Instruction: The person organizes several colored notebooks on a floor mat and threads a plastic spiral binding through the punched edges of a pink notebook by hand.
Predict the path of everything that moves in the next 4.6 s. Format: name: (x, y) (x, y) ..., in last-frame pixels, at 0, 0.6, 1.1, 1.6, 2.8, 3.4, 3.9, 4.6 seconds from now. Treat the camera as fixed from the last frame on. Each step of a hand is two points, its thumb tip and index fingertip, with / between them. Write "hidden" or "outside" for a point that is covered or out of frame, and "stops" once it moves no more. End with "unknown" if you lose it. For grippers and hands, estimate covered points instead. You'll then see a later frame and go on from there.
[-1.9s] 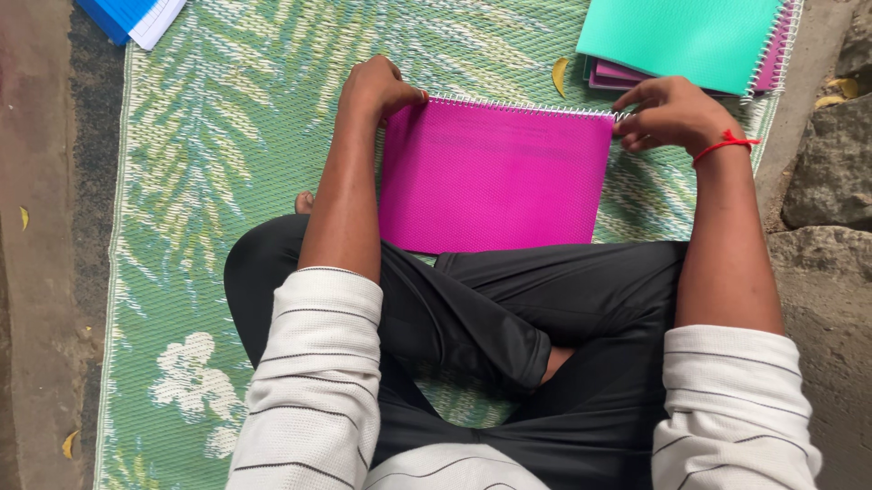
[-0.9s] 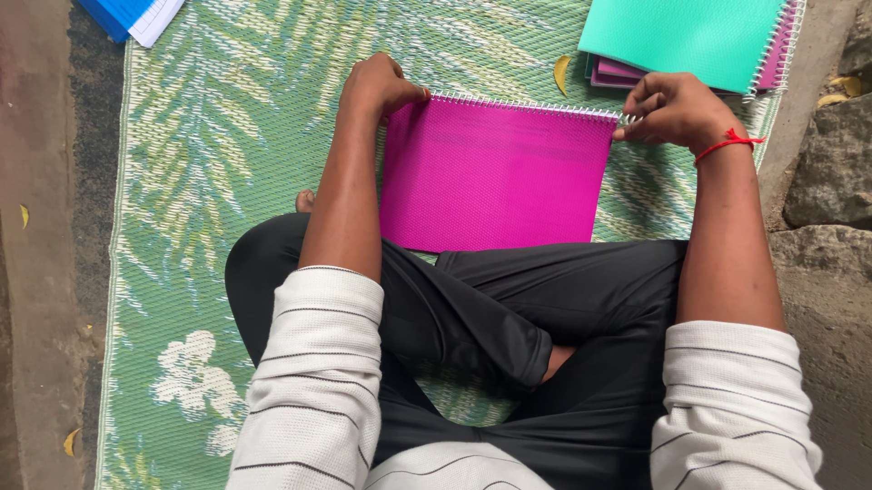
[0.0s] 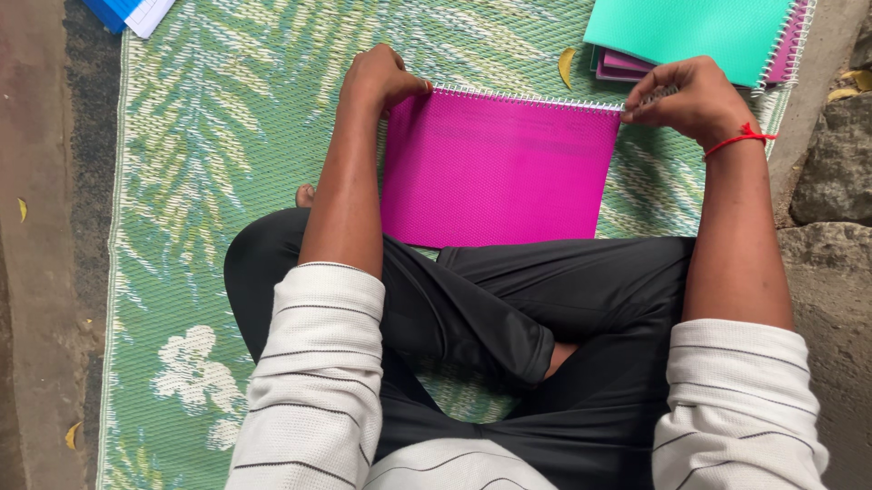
left hand: (428, 88)/(400, 90) (407, 84)/(403, 85) (408, 91)/(405, 87) (406, 95)/(408, 86) (402, 91)/(408, 83) (405, 91)/(409, 85) (408, 89)/(413, 83) (425, 62)/(417, 82)
right hand: (626, 116)/(629, 100) (637, 118)/(642, 104) (638, 111)/(640, 102) (634, 105)/(638, 108) (643, 88)/(635, 99) (633, 103)/(634, 112) (624, 120)/(629, 107) (629, 110)/(630, 98)

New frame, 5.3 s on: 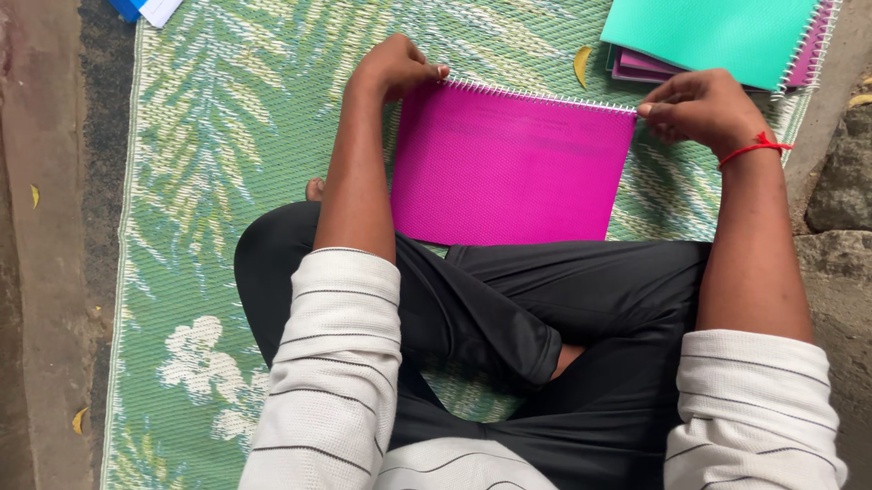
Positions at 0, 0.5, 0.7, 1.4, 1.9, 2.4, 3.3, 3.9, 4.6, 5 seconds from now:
left hand: (447, 71)/(422, 79) (444, 81)/(428, 66) (444, 65)/(416, 77) (422, 82)/(425, 77) (429, 76)/(434, 69) (437, 70)/(431, 68) (433, 81)/(425, 70) (435, 67)/(428, 70) (442, 59)/(418, 74) (440, 33)/(415, 65)
right hand: (643, 108)/(645, 105) (647, 106)/(651, 98) (650, 96)/(653, 106) (656, 100)/(653, 89) (663, 99)/(655, 89) (656, 100)/(662, 102) (650, 103)/(652, 88) (643, 108)/(647, 104) (649, 104)/(655, 109) (659, 87)/(655, 100)

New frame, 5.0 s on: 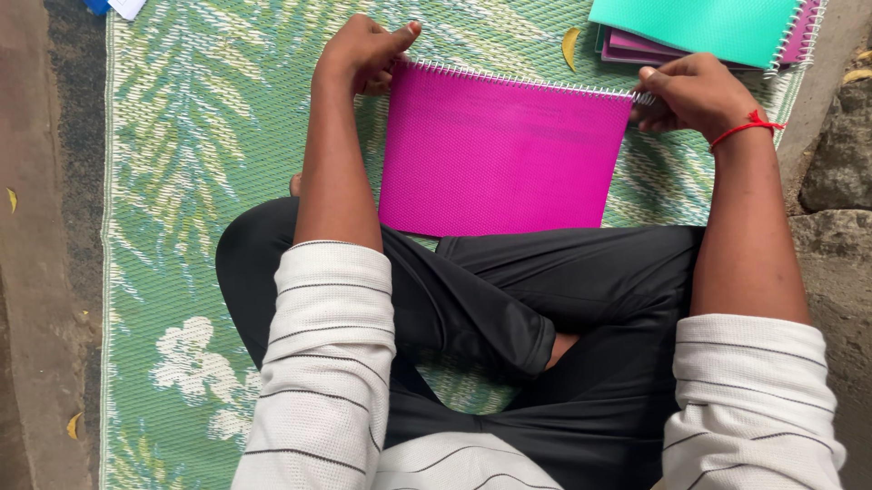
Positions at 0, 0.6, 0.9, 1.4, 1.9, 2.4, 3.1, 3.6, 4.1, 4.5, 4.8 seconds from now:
left hand: (419, 26)/(395, 61) (419, 34)/(389, 68) (419, 53)/(396, 69) (417, 33)/(392, 62) (411, 41)/(387, 68) (399, 24)/(389, 57) (408, 33)/(391, 59) (405, 40)/(389, 55) (413, 60)/(403, 42) (419, 78)/(415, 63) (440, 73)/(428, 66)
right hand: (641, 76)/(638, 89) (630, 107)/(634, 84) (644, 78)/(642, 98) (640, 80)/(638, 88) (639, 76)/(638, 85) (637, 72)/(634, 68) (637, 76)/(643, 82) (644, 74)/(643, 84) (625, 96)/(627, 78) (616, 113)/(611, 87) (617, 105)/(621, 94)

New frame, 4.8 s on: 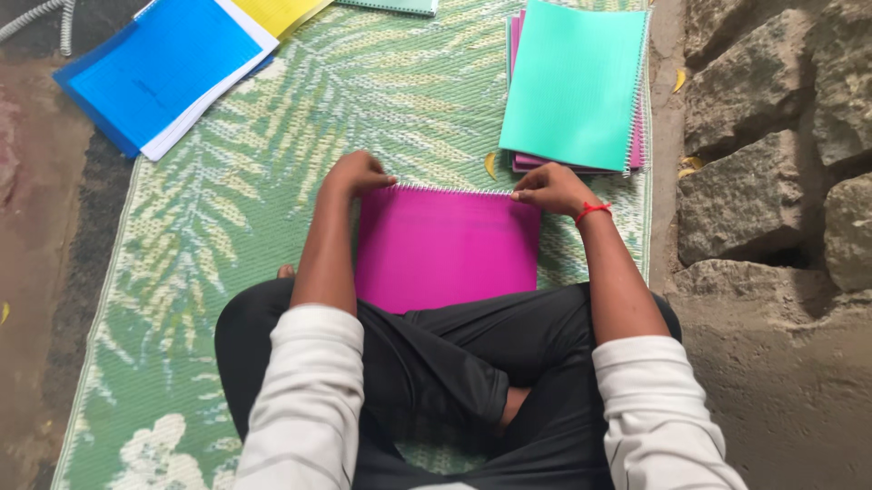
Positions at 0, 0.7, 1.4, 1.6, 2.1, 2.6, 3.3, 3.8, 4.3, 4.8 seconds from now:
pink notebook: (448, 246) (447, 261) (449, 258) (440, 252) (435, 239) (431, 219) (536, 68) (551, 116) (559, 108) (564, 107)
white spiral binding coil: (454, 189) (451, 210) (452, 202) (447, 198) (446, 178) (443, 159) (601, 61) (613, 118) (619, 105) (624, 105)
left hand: (394, 183)/(384, 179) (442, 218)/(445, 209) (454, 213)/(444, 203) (438, 196)/(431, 193) (417, 169)/(394, 169) (399, 134)/(372, 149) (397, 125)/(395, 147) (479, 170)/(462, 161) (524, 169)/(496, 143) (539, 174)/(502, 146)
right hand: (518, 198)/(520, 192) (461, 215)/(464, 211) (460, 211)/(470, 208) (469, 204)/(482, 203) (492, 180)/(512, 187) (506, 173)/(507, 173) (603, 130)/(598, 135) (602, 166)/(620, 161) (591, 149)/(620, 152) (605, 142)/(617, 157)

